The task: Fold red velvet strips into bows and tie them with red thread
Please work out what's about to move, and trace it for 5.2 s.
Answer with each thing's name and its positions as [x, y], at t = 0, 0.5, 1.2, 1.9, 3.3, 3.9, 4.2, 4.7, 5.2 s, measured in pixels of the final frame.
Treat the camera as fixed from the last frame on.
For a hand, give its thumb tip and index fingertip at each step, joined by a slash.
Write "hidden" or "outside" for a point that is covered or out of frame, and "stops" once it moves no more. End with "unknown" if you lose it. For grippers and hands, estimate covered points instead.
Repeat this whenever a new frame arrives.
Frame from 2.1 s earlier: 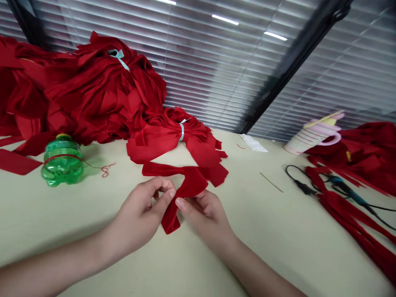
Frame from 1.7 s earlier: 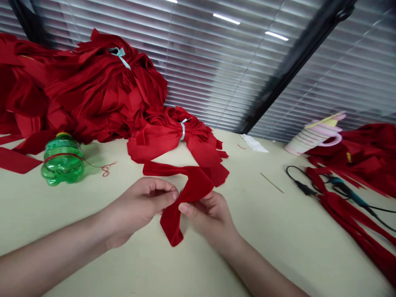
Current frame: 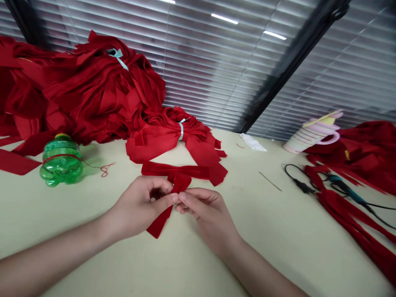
red velvet strip folded into a bow: [175, 194] [181, 195] [180, 206] [167, 196] [169, 198] [167, 198] [167, 199] [170, 190] [171, 191]
left hand: [185, 197]/[179, 205] [183, 187]/[184, 205] [187, 205]/[185, 215] [164, 199]/[151, 203] [164, 198]/[164, 204] [164, 197]/[162, 204] [164, 199]/[163, 207] [172, 191]/[169, 199] [167, 191]/[169, 196]
right hand: [179, 194]/[177, 199] [184, 189]/[185, 198] [184, 188]/[177, 193] [191, 193]/[192, 183] [175, 203]/[172, 207] [172, 198]/[171, 201] [173, 198]/[171, 203] [176, 194]/[177, 198] [176, 195]/[173, 190]

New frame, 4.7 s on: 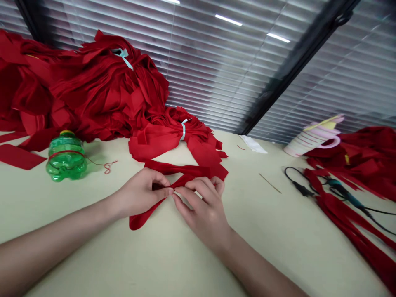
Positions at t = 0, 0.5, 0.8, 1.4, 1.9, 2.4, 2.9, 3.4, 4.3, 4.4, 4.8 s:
red velvet strip folded into a bow: [171, 188] [173, 189] [172, 195] [122, 207] [109, 180] [128, 171] [125, 172] [126, 172] [129, 194] [127, 193] [127, 190]
thin red thread: [105, 166] [105, 166] [105, 166] [95, 163] [89, 162] [74, 153] [70, 153] [67, 155] [77, 171] [75, 171] [50, 179]
left hand: [173, 189]/[170, 197] [169, 189]/[170, 194] [170, 194]/[170, 200] [99, 211]/[117, 213] [102, 181]/[113, 185] [123, 173]/[126, 179] [119, 173]/[124, 177] [125, 173]/[125, 180] [122, 194]/[132, 202] [121, 193]/[129, 202] [127, 193]/[129, 202]
right hand: [178, 192]/[178, 196] [178, 193]/[175, 188] [180, 194]/[175, 197] [121, 163]/[117, 161] [118, 166]/[118, 172] [138, 182]/[134, 186] [122, 175]/[125, 193] [124, 179]/[124, 187] [136, 187]/[131, 193] [132, 185]/[130, 195] [133, 199]/[131, 205]

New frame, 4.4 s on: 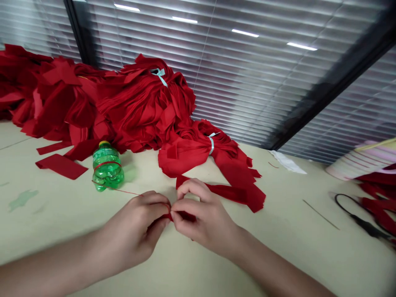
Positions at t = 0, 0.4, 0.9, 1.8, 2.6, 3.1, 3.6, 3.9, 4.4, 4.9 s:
red velvet strip folded into a bow: [170, 216] [169, 213] [171, 219] [170, 241] [174, 230] [175, 229] [172, 217] [171, 211] [168, 202] [160, 187]
thin red thread: [129, 192] [107, 200] [105, 199] [105, 195] [102, 200] [105, 202] [112, 204] [151, 219] [171, 224] [169, 215]
left hand: [164, 216]/[173, 227] [169, 216]/[172, 227] [177, 225]/[171, 226] [174, 247]/[181, 256] [177, 235]/[180, 243] [179, 234]/[175, 241] unknown
right hand: [176, 209]/[174, 220] [180, 226]/[175, 232] [183, 235]/[185, 244] [171, 216]/[156, 211] [180, 205]/[173, 208] [176, 213]/[209, 218] [180, 213]/[206, 228] [182, 222]/[204, 239] [188, 221]/[200, 249] [185, 214]/[196, 242]

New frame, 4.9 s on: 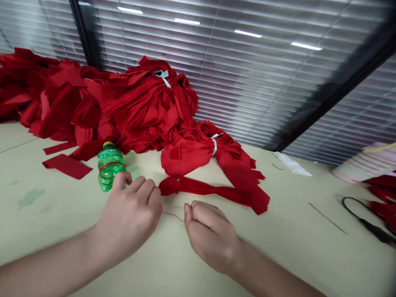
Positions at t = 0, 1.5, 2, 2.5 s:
red velvet strip folded into a bow: [163, 188] [142, 257] [157, 237] [174, 213]
thin red thread: [173, 215] hidden [165, 206] [175, 236]
left hand: [153, 194]/[150, 206] [123, 256]/[130, 266] unknown

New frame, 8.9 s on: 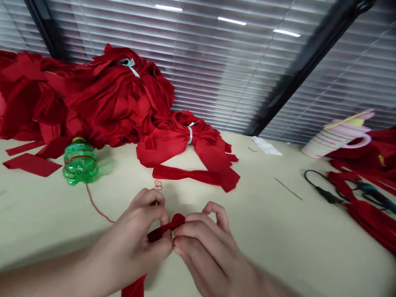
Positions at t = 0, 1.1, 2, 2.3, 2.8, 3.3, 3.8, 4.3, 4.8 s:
red velvet strip folded into a bow: [170, 227] [185, 260] [168, 221] [170, 248] [189, 273] [172, 213] [181, 229] [176, 240] [177, 229]
left hand: [163, 229]/[166, 234] [152, 251]/[171, 268] [161, 221]/[162, 232] [166, 241]/[175, 254] [154, 261]/[182, 279] [165, 217]/[166, 216] [184, 240]/[178, 235] [181, 248]/[176, 242] unknown
right hand: [187, 238]/[182, 251] [184, 246]/[191, 253] [196, 238]/[186, 245] [192, 239]/[181, 247] [183, 260]/[185, 265] unknown

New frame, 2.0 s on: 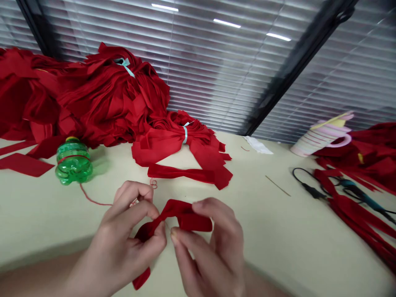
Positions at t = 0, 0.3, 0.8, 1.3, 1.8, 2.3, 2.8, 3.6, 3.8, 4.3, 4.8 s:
red velvet strip folded into a bow: [162, 217] [164, 242] [182, 265] [166, 209] [175, 225] [169, 235] [171, 224] [170, 223] [169, 224] [165, 235] [159, 219]
left hand: [155, 217]/[156, 228] [160, 236]/[168, 248] [148, 254]/[175, 270] [159, 213]/[160, 212] [177, 235]/[172, 230] [175, 242]/[170, 237] unknown
right hand: [188, 232]/[178, 238] [184, 233]/[174, 241] [177, 254]/[178, 258] unknown

